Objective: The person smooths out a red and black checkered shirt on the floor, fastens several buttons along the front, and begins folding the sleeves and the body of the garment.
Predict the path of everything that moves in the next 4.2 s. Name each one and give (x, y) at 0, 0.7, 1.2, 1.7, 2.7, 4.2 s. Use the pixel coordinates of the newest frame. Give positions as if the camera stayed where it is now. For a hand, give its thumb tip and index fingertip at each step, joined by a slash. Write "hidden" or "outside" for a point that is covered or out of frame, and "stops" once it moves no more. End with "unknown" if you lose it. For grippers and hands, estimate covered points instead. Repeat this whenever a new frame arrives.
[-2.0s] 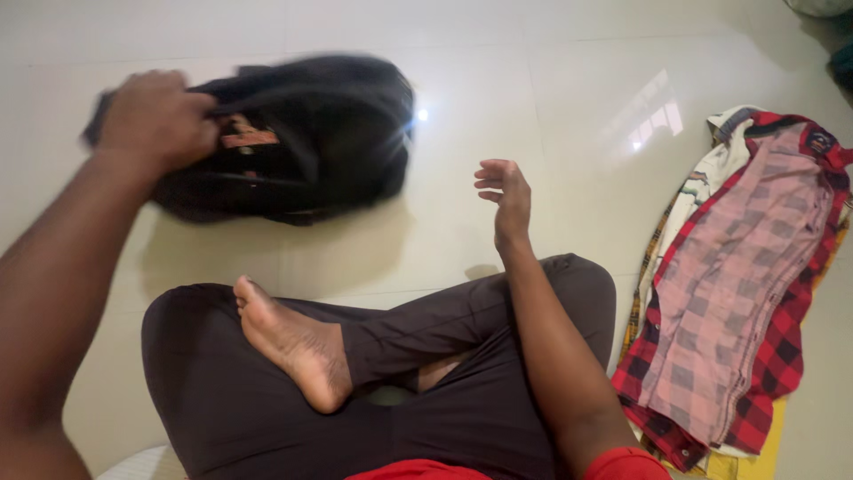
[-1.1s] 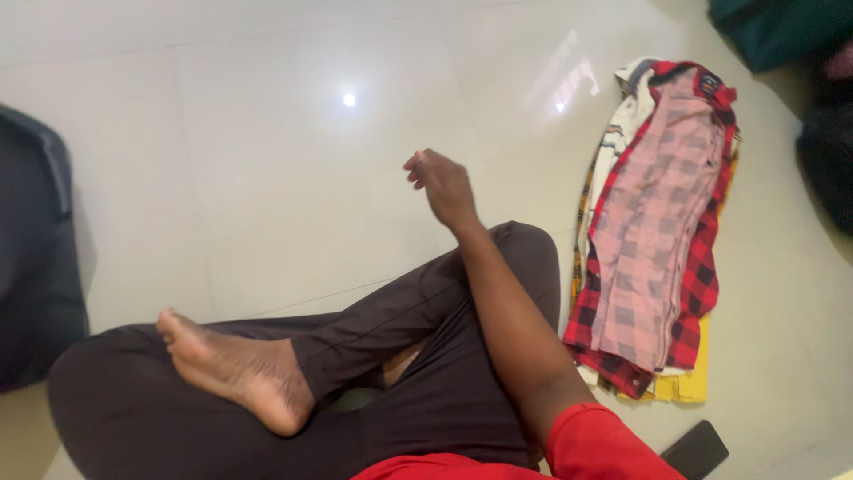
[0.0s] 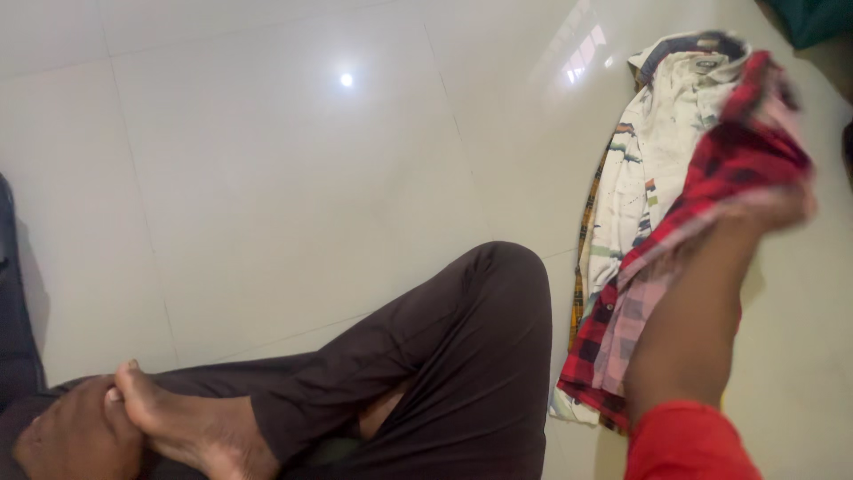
red and black checkered shirt: (693, 213) (772, 292) (252, 265) (231, 187) (237, 157) (232, 178)
left hand: (118, 388)/(113, 394) (135, 413)/(122, 401) (373, 334)/(352, 283) (294, 255)/(261, 232) (227, 237)/(220, 232) (354, 265)/(352, 256)
right hand: (758, 150)/(776, 158) outside (311, 63)/(306, 73) (370, 219)/(375, 214) (393, 152)/(403, 155) (362, 150)/(352, 143)

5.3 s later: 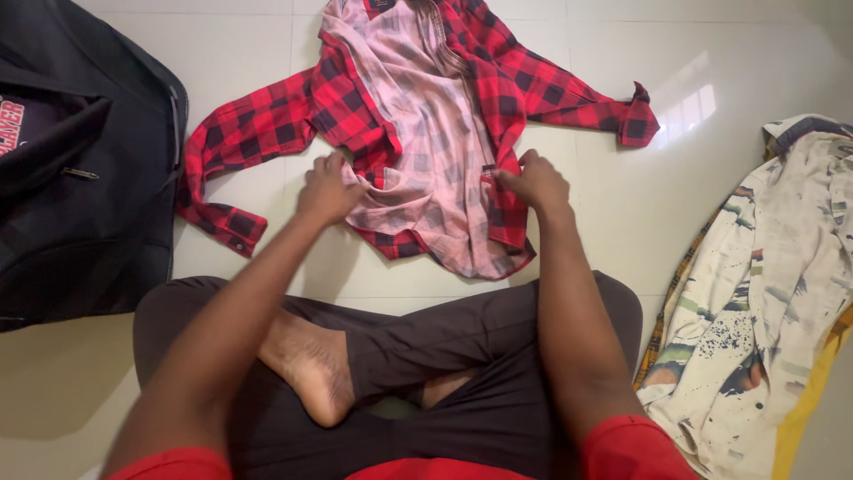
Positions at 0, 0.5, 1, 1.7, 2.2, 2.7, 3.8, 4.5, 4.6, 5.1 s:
red and black checkered shirt: (420, 127) (408, 143) (403, 148) (423, 152) (420, 150) (404, 158) (410, 129) (401, 131) (395, 130) (386, 134)
left hand: (367, 187)/(340, 155) (295, 200)/(288, 194) (353, 246)/(325, 229) (345, 239)/(329, 224) (322, 253)/(304, 235) (413, 295)/(406, 287) (346, 115)/(323, 81) (326, 211)/(307, 204) (317, 208)/(294, 202) (359, 222)/(347, 212)
right hand: (496, 175)/(525, 165) (541, 153)/(548, 151) (469, 194)/(477, 197) (579, 170)/(588, 165) (561, 202)/(569, 193) (435, 287)/(428, 277) (466, 150)/(489, 117) (511, 225)/(520, 223) (504, 200)/(517, 188) (425, 192)/(431, 195)

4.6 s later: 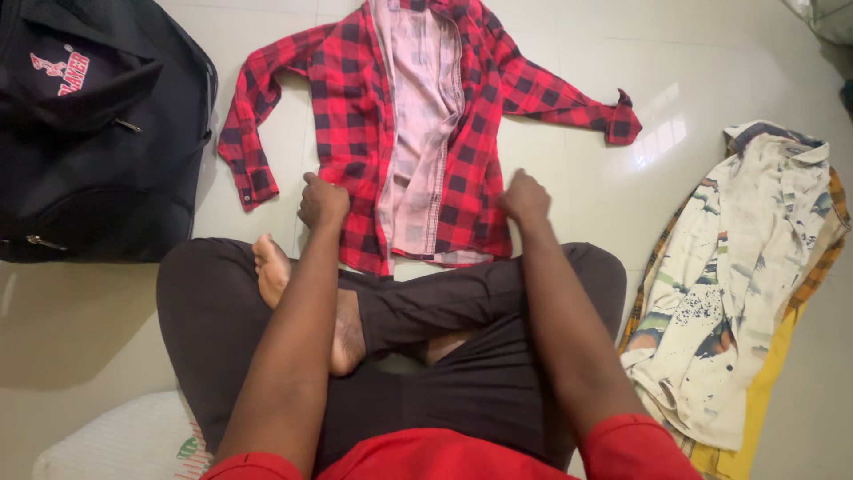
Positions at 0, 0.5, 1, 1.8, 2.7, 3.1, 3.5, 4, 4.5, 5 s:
left hand: (337, 188)/(315, 182) (377, 201)/(367, 190) (377, 202)/(372, 199) (411, 206)/(411, 201) (403, 204)/(395, 199) (409, 209)/(412, 202) stops
right hand: (506, 194)/(519, 184) (436, 181)/(441, 185) (477, 177)/(474, 176) (420, 201)/(420, 210) (424, 211)/(421, 205) (428, 202)/(426, 194) (419, 209)/(421, 206) (420, 201)/(421, 201) stops

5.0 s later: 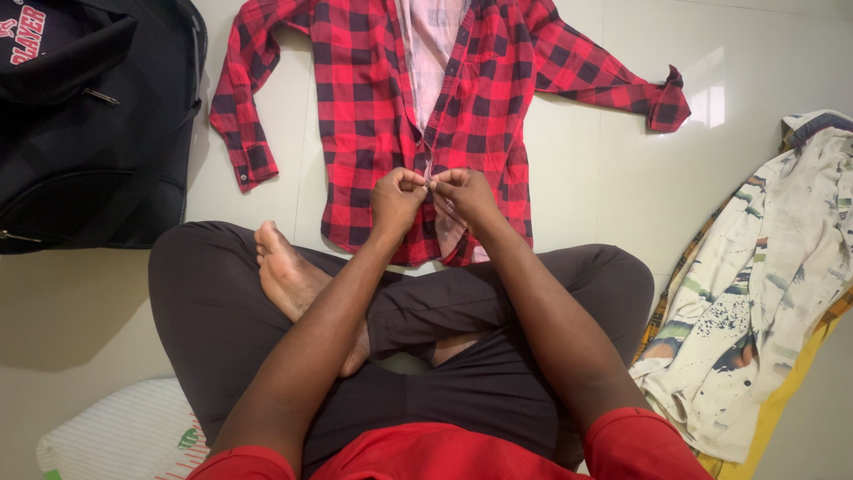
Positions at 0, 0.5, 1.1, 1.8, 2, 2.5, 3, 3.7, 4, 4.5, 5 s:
left hand: (422, 188)/(422, 181) (424, 188)/(422, 182) (424, 185)/(423, 182) (424, 180)/(422, 178) (424, 180)/(417, 175) (425, 178)/(415, 170) (423, 176)/(415, 166) (406, 187)/(393, 171) (391, 242)/(366, 177) (380, 190)/(365, 162) (337, 172)/(314, 153)
right hand: (435, 183)/(433, 183) (436, 183)/(434, 182) (433, 186)/(430, 183) (433, 185)/(435, 181) (431, 185)/(432, 179) (437, 184)/(435, 178) (436, 184)/(434, 178) (459, 195)/(460, 183) (436, 257)/(429, 246) (495, 174)/(512, 168) (495, 162)/(499, 161)

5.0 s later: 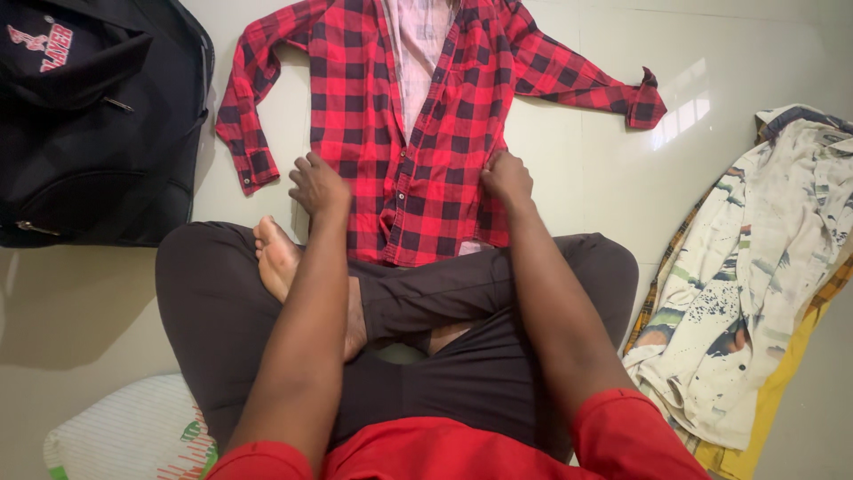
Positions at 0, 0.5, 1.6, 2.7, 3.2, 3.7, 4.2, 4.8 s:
red and black checkered shirt: (412, 109) (417, 110) (428, 118) (427, 123) stops
left hand: (337, 180)/(316, 162) (317, 176)/(297, 172) (412, 159)/(412, 146) (429, 156)/(423, 144) (434, 166)/(435, 169) (436, 167)/(430, 164) stops
right hand: (487, 170)/(491, 168) (534, 161)/(536, 158) (433, 164)/(449, 153) (439, 160)/(436, 164) (441, 166)/(440, 167) (445, 170)/(443, 154) (444, 164)/(449, 147) (448, 163)/(450, 164)

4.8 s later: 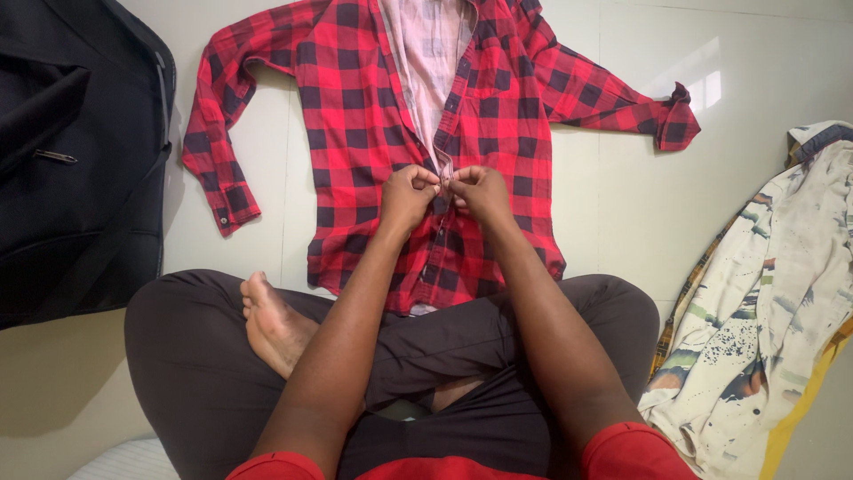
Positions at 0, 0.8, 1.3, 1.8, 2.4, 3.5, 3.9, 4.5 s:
left hand: (435, 187)/(435, 182) (436, 185)/(433, 182) (436, 186)/(432, 182) (435, 184)/(432, 182) (432, 182)/(431, 178) (430, 181)/(424, 172) (418, 182)/(400, 162) (421, 250)/(362, 187)
right hand: (450, 182)/(452, 182) (445, 179)/(445, 183) (446, 178)/(444, 182) (445, 179)/(444, 184) (444, 180)/(442, 177) (439, 190)/(440, 184) (455, 176)/(461, 168) (476, 234)/(504, 173)

